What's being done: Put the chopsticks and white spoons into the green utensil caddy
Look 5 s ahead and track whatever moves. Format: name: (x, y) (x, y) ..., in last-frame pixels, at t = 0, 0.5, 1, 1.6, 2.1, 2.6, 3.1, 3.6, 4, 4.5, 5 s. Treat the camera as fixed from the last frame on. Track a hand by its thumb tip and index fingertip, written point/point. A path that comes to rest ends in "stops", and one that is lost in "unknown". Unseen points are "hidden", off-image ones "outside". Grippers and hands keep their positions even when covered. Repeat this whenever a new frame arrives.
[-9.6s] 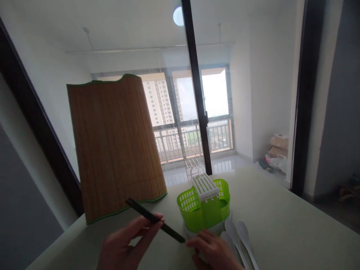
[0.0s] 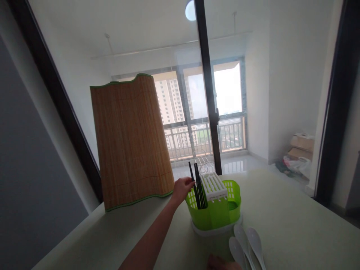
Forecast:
white spoon: (238, 254) (238, 254) (238, 254) (238, 254) (224, 255) (211, 256) (190, 185) (193, 193) stops
white spoon: (244, 242) (244, 242) (244, 242) (244, 242) (244, 242) (244, 242) (244, 242) (244, 242) (241, 243) (232, 242) (230, 252)
left hand: (195, 181)/(195, 183) (195, 183)/(195, 182) (197, 234)/(197, 227) (206, 246)/(209, 244) (213, 260)/(210, 243) (204, 242)/(203, 248) (186, 177)/(184, 182) (191, 186)/(189, 190) (187, 189)/(183, 183) (204, 223)/(205, 216) (221, 242)/(226, 237)

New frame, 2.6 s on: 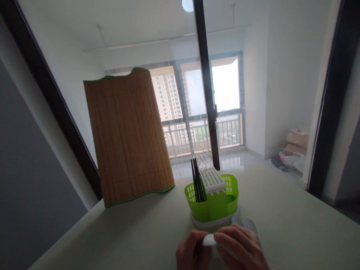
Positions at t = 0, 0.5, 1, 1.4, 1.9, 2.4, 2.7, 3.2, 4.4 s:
white spoon: (211, 243) (189, 179) (193, 186) stops
white spoon: (237, 222) (237, 222) (237, 222) (239, 231) (228, 231) (226, 239) (197, 194) (193, 186) (192, 187)
white spoon: (251, 227) (251, 227) (251, 227) (251, 227) (251, 227) (251, 227) (251, 227) (251, 227) (245, 238)
left hand: (204, 232)/(202, 238) (185, 172)/(183, 176) (190, 181)/(188, 185) (186, 184)/(182, 178) (203, 215)/(204, 208) (219, 232)/(224, 227) (186, 191)/(187, 186) (189, 175)/(188, 176) (212, 251)/(216, 251)
right hand: (225, 245)/(217, 237) (242, 210)/(242, 212) (240, 220)/(238, 222) (238, 218)/(236, 223) (231, 219)/(228, 215) (230, 231)/(224, 228) (237, 214)/(233, 211) (242, 201)/(240, 203) (242, 220)/(241, 227)

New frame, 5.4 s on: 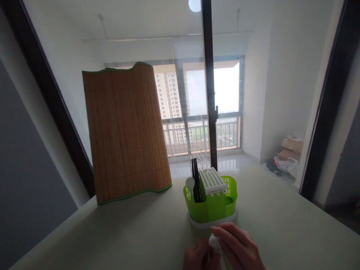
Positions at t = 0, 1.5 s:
white spoon: (217, 247) (191, 189)
right hand: (226, 242)/(215, 232) (221, 243)/(212, 240)

